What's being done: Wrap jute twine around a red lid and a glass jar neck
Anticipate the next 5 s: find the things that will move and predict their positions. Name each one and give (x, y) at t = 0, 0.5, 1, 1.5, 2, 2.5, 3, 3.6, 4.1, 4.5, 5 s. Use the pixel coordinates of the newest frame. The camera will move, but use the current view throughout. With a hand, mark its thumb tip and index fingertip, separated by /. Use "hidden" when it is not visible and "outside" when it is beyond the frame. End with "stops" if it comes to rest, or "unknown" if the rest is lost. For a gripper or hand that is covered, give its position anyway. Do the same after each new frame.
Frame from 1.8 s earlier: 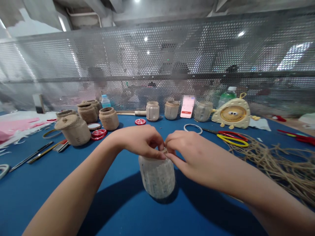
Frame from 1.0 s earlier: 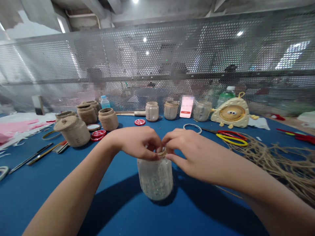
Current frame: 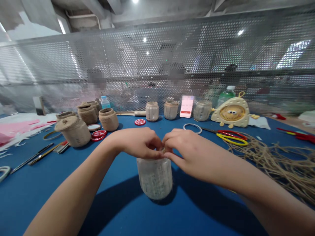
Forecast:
glass jar with tape strips: (155, 174) (152, 172) (152, 172) (152, 174) (150, 175) (148, 175) (149, 175) (148, 177) stops
jute twine strand: (162, 152) (159, 152) (159, 152) (161, 152) (158, 153) (156, 154) stops
left hand: (164, 158)/(154, 160) (156, 156)/(149, 158) (154, 156)/(149, 159) (164, 160)/(143, 159) (157, 159)/(151, 162) (152, 158)/(143, 162) (151, 158)/(149, 163) (154, 160)/(152, 160) (150, 156)/(145, 160) (150, 156)/(147, 159) (147, 156)/(146, 159)
right hand: (168, 151)/(167, 156) (163, 152)/(162, 156) (165, 151)/(163, 157) (164, 152)/(165, 160) (163, 154)/(165, 162) (163, 154)/(161, 161) (162, 154)/(163, 162) (161, 154)/(160, 164) (161, 154)/(158, 163) (163, 154)/(161, 163) (163, 153)/(163, 163)

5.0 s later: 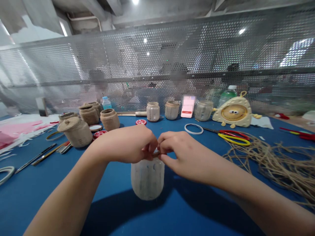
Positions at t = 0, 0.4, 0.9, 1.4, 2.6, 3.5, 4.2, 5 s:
glass jar with tape strips: (148, 176) (147, 176) (159, 172) (161, 171) (161, 171) (159, 172) stops
jute twine strand: (157, 155) (158, 154) (162, 149) (166, 152) stops
left hand: (148, 155)/(147, 159) (159, 158)/(152, 158) (159, 149)/(157, 151) (158, 152)/(159, 154) (158, 160)/(158, 154) (160, 153)/(160, 156) (160, 153)/(158, 155) (166, 155)/(160, 155)
right hand: (165, 153)/(164, 162) (164, 154)/(162, 163) (168, 146)/(169, 153) (173, 150)/(171, 157) (171, 150)/(172, 157) (174, 149)/(173, 158) (171, 149)/(169, 155) (170, 149)/(168, 155)

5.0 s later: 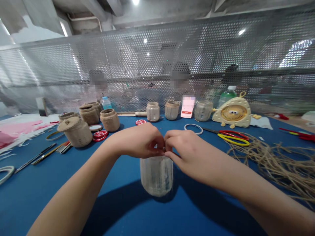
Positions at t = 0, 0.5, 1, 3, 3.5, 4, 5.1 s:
glass jar with tape strips: (157, 172) (156, 173) (156, 173) (150, 172) stops
jute twine strand: (163, 151) (164, 152) (163, 152) (184, 164) (161, 154) (160, 151) (157, 152)
left hand: (165, 155)/(160, 155) (160, 155)/(157, 156) (159, 154)/(155, 157) (154, 155)/(145, 156) (154, 154)/(149, 157) (158, 151)/(155, 154) (152, 154)/(150, 157)

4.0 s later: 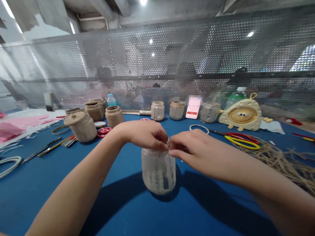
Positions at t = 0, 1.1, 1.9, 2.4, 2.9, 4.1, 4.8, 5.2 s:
glass jar with tape strips: (158, 168) (159, 169) (172, 166) (171, 167) (170, 168) (169, 169) stops
jute twine strand: (168, 148) (165, 149) (176, 143) (171, 145) stops
left hand: (166, 148)/(162, 152) (160, 150)/(158, 154) (174, 148)/(165, 147) (173, 154)/(165, 150) (173, 153)/(169, 147) (170, 150)/(165, 148) (172, 149)/(167, 148) (170, 149)/(164, 148)
right hand: (171, 148)/(176, 156) (172, 147)/(174, 156) (181, 143)/(183, 150) (182, 142)/(185, 152) (179, 143)/(182, 153) (182, 144)/(185, 153) (180, 145)/(184, 154) (182, 146)/(182, 154)

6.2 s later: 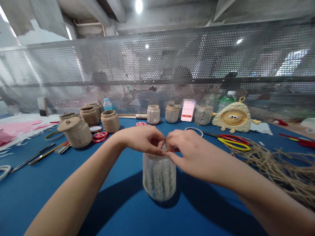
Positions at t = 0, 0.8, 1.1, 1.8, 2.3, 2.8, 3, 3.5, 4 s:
left hand: (167, 157)/(155, 152) (162, 154)/(157, 153) (162, 154)/(156, 152) (166, 157)/(155, 155) (160, 154)/(151, 152) (160, 154)/(152, 153) (160, 154)/(152, 153) (163, 162)/(157, 157) (167, 159)/(159, 157)

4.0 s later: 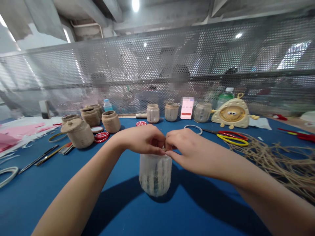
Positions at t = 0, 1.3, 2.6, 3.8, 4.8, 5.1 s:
glass jar with tape strips: (156, 171) (149, 186) (154, 193) (153, 196) (152, 199) (151, 196)
jute twine strand: (165, 150) (162, 170) (161, 171) (162, 172) (161, 176) (161, 173)
left hand: (166, 155)/(158, 154) (161, 176)/(151, 141) (156, 172)/(158, 158) (156, 172)/(152, 176) (160, 179)/(155, 183) (157, 172)/(151, 180)
right hand: (170, 150)/(170, 157) (167, 174)/(165, 181) (167, 175)/(166, 180) (169, 176)/(173, 188) (166, 177)/(167, 189) (165, 181)/(170, 194)

